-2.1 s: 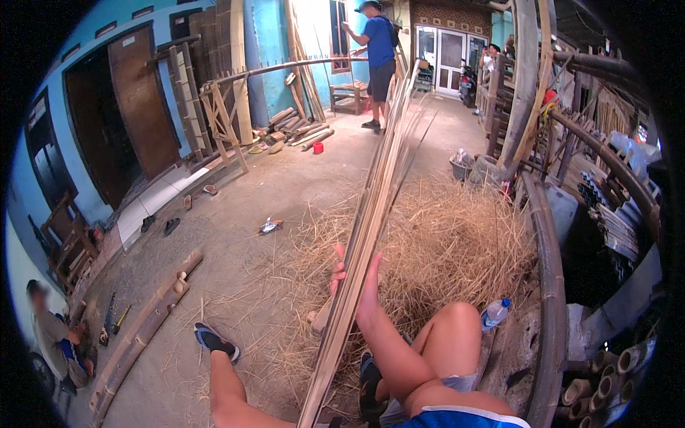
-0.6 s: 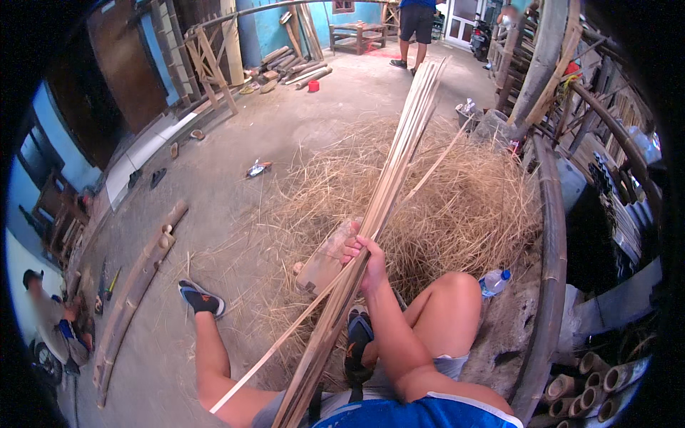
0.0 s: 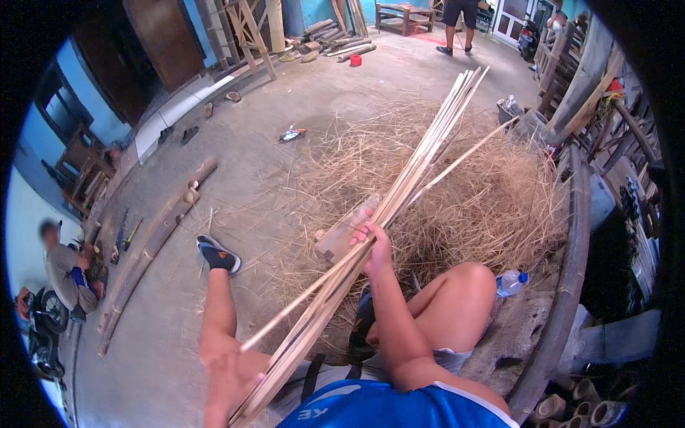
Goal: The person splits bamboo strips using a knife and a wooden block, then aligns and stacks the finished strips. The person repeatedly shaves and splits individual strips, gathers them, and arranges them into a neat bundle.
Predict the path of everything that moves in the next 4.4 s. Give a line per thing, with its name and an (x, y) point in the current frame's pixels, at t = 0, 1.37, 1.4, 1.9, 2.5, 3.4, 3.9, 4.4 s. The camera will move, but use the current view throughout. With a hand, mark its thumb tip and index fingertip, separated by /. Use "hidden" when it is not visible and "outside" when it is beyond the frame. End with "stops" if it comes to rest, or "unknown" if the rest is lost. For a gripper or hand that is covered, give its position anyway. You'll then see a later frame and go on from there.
bundle of thin bamboo strips: (359, 251) (273, 315) (273, 315) (245, 329) (243, 338) (225, 364) (244, 359) (257, 349)
left hand: (260, 379)/(233, 351) (243, 372)/(227, 344) (249, 369)/(232, 343) (182, 403)/(181, 386) (170, 417)/(154, 397) (180, 421)/(166, 393) (185, 416)/(173, 394) (191, 424)/(177, 405)
right hand: (370, 221)/(367, 211) (339, 225)/(324, 233) (336, 225)/(325, 234) (331, 217)/(326, 228) (267, 309)/(270, 305) (150, 425)/(138, 416) (236, 379)/(232, 371) (220, 391)/(222, 386)

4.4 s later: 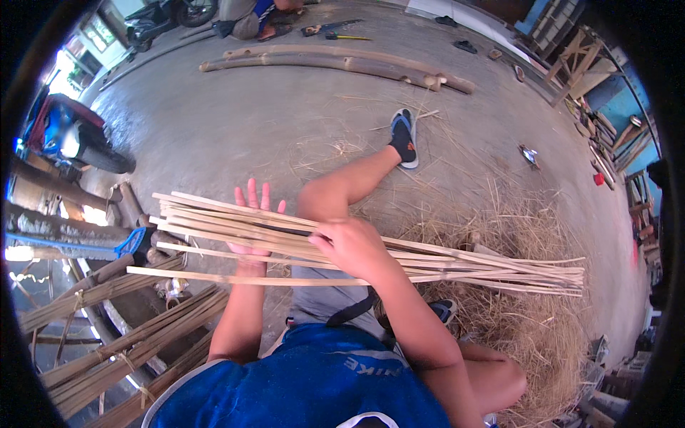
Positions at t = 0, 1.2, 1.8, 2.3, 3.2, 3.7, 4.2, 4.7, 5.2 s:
bundle of thin bamboo strips: (380, 253) (447, 255) (369, 239) (348, 238) (368, 239) (385, 242) (392, 246) (415, 241) (446, 233)
left hand: (221, 212)/(233, 185) (214, 183)/(245, 149) (241, 194)/(261, 160) (222, 189)/(267, 156) (235, 195)/(260, 168) (232, 196)/(258, 170) (230, 194)/(248, 174) (231, 191)/(248, 170) (223, 160)/(240, 148)
right hand: (309, 239)/(314, 236) (314, 235)/(322, 222) (335, 232)/(332, 215) (343, 217)/(343, 211) (318, 247)/(327, 242) (312, 257)/(322, 249) (303, 258)/(308, 251) (295, 240)/(301, 205) (330, 203)/(349, 170)

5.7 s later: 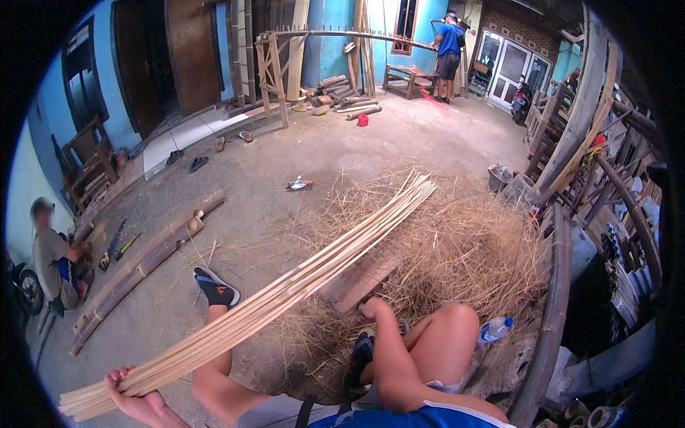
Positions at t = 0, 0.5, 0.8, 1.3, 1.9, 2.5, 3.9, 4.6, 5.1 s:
bundle of thin bamboo strips: (284, 294) (287, 295) (293, 287) (315, 269) (313, 295) (307, 296) (286, 293) (297, 289) (285, 281)
left hand: (107, 377)/(112, 377) (100, 385)/(108, 382) (107, 413)/(106, 404) (138, 413)/(139, 408) (138, 401)/(132, 389) (132, 389)/(143, 398) (141, 393)/(154, 381) (181, 399)/(162, 379) (228, 385)/(214, 373)
right hand: (358, 299)/(367, 304) (367, 260)/(336, 257) (341, 242)/(331, 238) (342, 235)/(336, 230) (345, 262)/(337, 262) (348, 256)/(339, 257) (313, 267)/(309, 266) (313, 271)/(306, 265) (316, 228)/(299, 206)

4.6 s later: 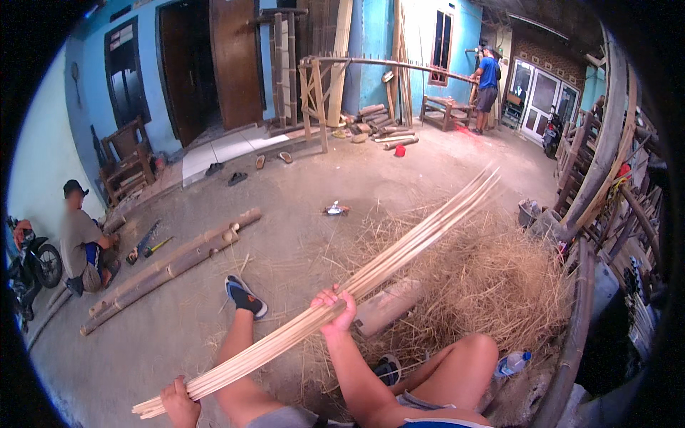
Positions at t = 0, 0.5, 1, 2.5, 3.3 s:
bundle of thin bamboo strips: (326, 308) (317, 297) (308, 263) (331, 204) (345, 328)
left hand: (191, 396)/(177, 374) (242, 391)/(230, 377) (273, 375)/(261, 366) (260, 391)/(252, 379) (205, 407)/(197, 391)
right hand: (344, 292)/(338, 286) (354, 251)/(340, 228) (270, 264)/(257, 215) (299, 227)/(300, 206) (371, 302)/(359, 302)

